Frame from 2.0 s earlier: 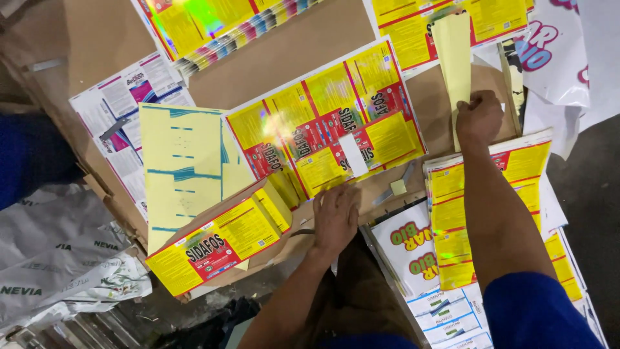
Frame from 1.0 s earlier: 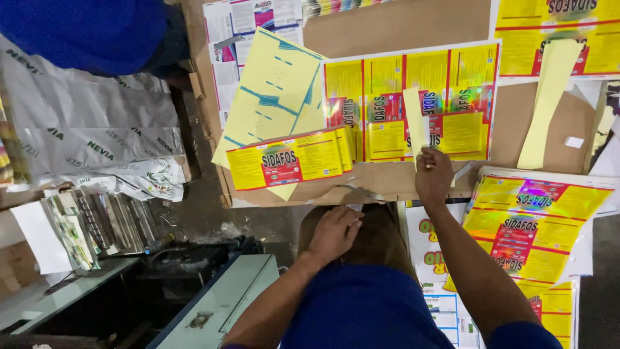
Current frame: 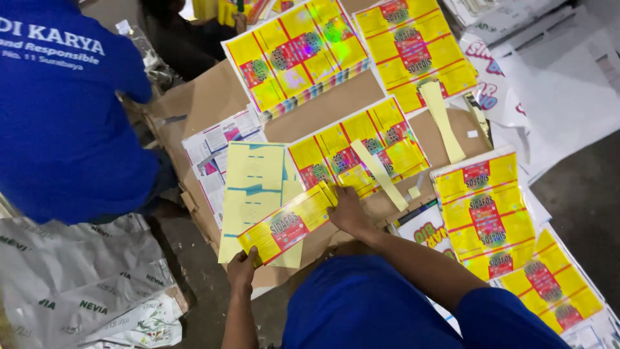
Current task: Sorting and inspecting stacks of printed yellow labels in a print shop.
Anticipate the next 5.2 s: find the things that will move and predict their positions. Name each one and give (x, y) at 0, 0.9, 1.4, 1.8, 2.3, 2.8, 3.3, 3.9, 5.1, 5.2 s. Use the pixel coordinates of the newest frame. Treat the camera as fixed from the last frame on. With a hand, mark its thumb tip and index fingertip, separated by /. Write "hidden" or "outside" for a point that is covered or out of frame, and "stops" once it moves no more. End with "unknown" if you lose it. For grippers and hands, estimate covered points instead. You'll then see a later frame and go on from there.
stack of yellow SIDAFOS labels: (287, 225) (294, 224) (283, 226) (281, 238) (277, 219) (256, 195) (301, 235) (366, 233) (368, 220) (368, 228)
left hand: (255, 247)/(252, 251) (258, 240)/(251, 245) (237, 247)/(241, 244) (207, 265)/(233, 250) (210, 245)/(248, 224) (210, 233)/(249, 218) (227, 272)/(239, 246) (311, 253)/(323, 234) (336, 256)/(332, 227) (332, 259)/(330, 230)
right hand: (328, 208)/(336, 189) (323, 215)/(329, 202) (295, 217)/(293, 205) (304, 222)/(293, 210) (303, 212)/(296, 200) (261, 206)/(255, 192) (337, 226)/(326, 212) (382, 198)/(355, 204) (361, 192)/(336, 204) (363, 191)/(337, 203)

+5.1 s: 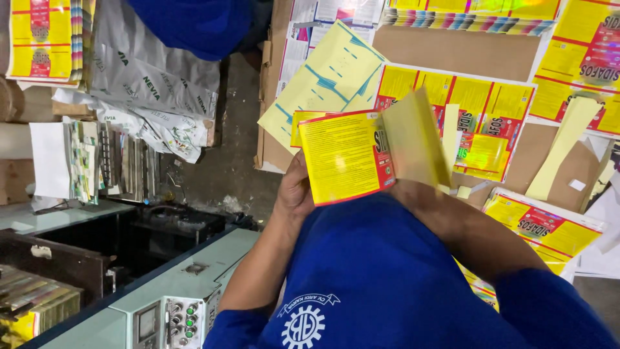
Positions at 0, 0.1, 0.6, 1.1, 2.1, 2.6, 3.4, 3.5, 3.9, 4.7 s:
stack of yellow SIDAFOS labels: (366, 155) (361, 162) (351, 153) (353, 160) (355, 161) (355, 161) (350, 160) stops
left hand: (310, 159)/(328, 135) (305, 161)/(324, 138) (278, 153)/(306, 140) (291, 160)/(307, 144) (290, 159)/(311, 146) (288, 158)/(311, 146) (288, 160)/(306, 146) (286, 163)/(306, 147) (287, 158)/(307, 146) (285, 168)/(304, 147)
right hand: (379, 121)/(348, 120) (382, 121)/(349, 119) (392, 124)/(355, 120) (395, 133)/(361, 129) (395, 151)/(372, 153) (397, 151)/(371, 151) (406, 148)/(373, 149) (391, 136)/(357, 138) (378, 127)/(338, 130) (379, 125)/(341, 126)

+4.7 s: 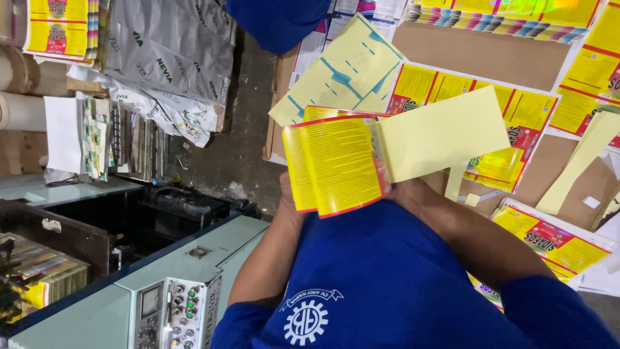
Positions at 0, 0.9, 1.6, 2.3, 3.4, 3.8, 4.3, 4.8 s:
stack of yellow SIDAFOS labels: (358, 163) (358, 156) (364, 157) (363, 161) (362, 155) (363, 157) (364, 155) (356, 151)
left hand: (293, 167)/(313, 146) (281, 149)/(305, 137) (300, 154)/(315, 140) (300, 154)/(316, 141) (298, 147)/(318, 136) stops
right hand: (392, 128)/(353, 126) (417, 132)/(373, 121) (399, 158)/(378, 145) (392, 141)/(365, 147) (394, 135)/(362, 141) (384, 137)/(360, 147) (385, 150)/(362, 148) (404, 143)/(371, 139)

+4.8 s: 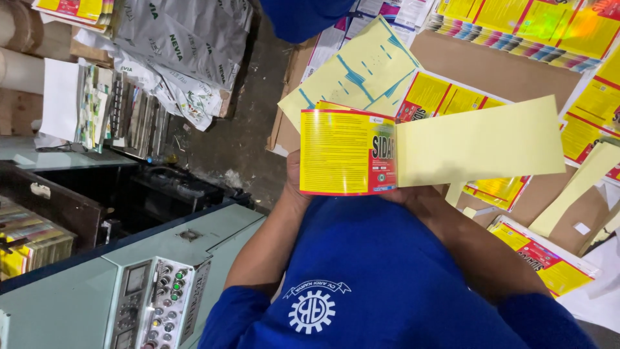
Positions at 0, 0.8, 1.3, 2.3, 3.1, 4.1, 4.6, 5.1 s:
stack of yellow SIDAFOS labels: (372, 153) (377, 158) (377, 157) (380, 156) (375, 156) (380, 161) (389, 142) (375, 151)
left hand: (313, 144)/(330, 135) (314, 141)/(336, 133) (314, 142)/(335, 132) (313, 140)/(334, 129) (310, 139)/(332, 130) (303, 136)/(329, 127) (320, 147)/(341, 140) (317, 150)/(331, 141)
right hand: (425, 152)/(389, 143) (394, 163)/(380, 157) (400, 138)/(371, 142) (410, 148)/(375, 146) (415, 138)/(380, 136) (426, 119)/(432, 120) (432, 101)/(459, 103) (447, 132)/(437, 118)

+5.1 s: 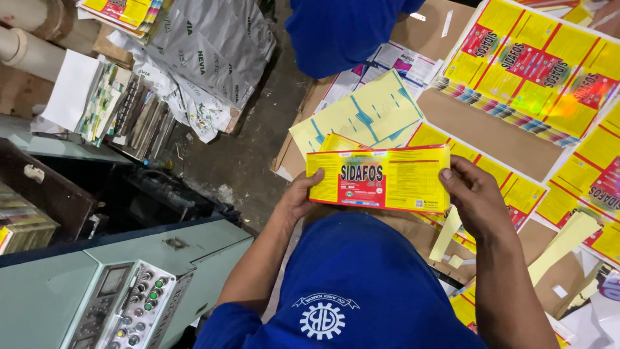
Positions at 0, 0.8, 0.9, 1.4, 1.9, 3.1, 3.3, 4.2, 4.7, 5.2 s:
stack of yellow SIDAFOS labels: (376, 179) (380, 189) (370, 188) (368, 185) (362, 186) (354, 192) (354, 191) (355, 194) (356, 194) (351, 191)
left hand: (322, 169)/(334, 163) (335, 170)/(355, 165) (335, 171)/(355, 165) (336, 179)/(355, 174) (320, 194)/(339, 189) (316, 201)/(336, 197) stops
right hand: (445, 172)/(436, 158) (434, 173)/(413, 156) (435, 173)/(412, 157) (446, 176)/(420, 162) (442, 170)/(412, 154) (428, 168)/(395, 156) (425, 167)/(394, 160) (425, 171)/(397, 159) (427, 166)/(401, 156) (432, 163)/(399, 152)

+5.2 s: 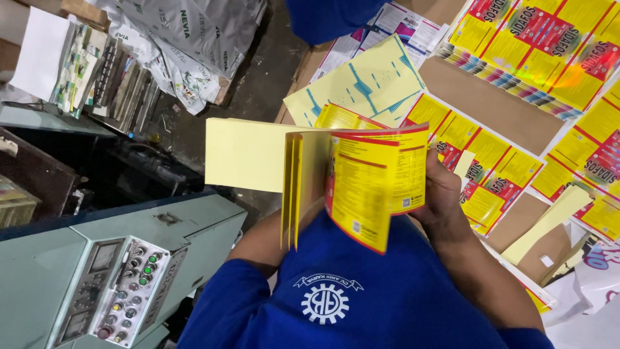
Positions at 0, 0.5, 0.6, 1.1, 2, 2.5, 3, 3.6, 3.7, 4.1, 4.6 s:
stack of yellow SIDAFOS labels: (349, 176) (351, 182) (353, 182) (351, 176) (376, 171) (492, 256) (501, 218) (478, 187) (476, 188) (469, 188) (471, 186)
left hand: (309, 186)/(330, 184) (333, 151)/(356, 150) (333, 152)/(357, 152) (313, 142)/(334, 141) (346, 155)/(343, 145) (454, 223)/(453, 217) (466, 201)/(457, 191) (447, 173)/(437, 167) (448, 171)/(436, 163) (437, 173)/(426, 172) (441, 169)/(423, 165)
right hand: (435, 150)/(402, 137) (420, 167)/(405, 157) (427, 157)/(398, 147) (429, 160)/(398, 144) (422, 193)/(425, 180) (537, 288)/(536, 277) (537, 239)/(541, 231) (506, 206)/(507, 201) (503, 207)/(503, 203) (501, 204)/(506, 201) (501, 207)/(511, 202)

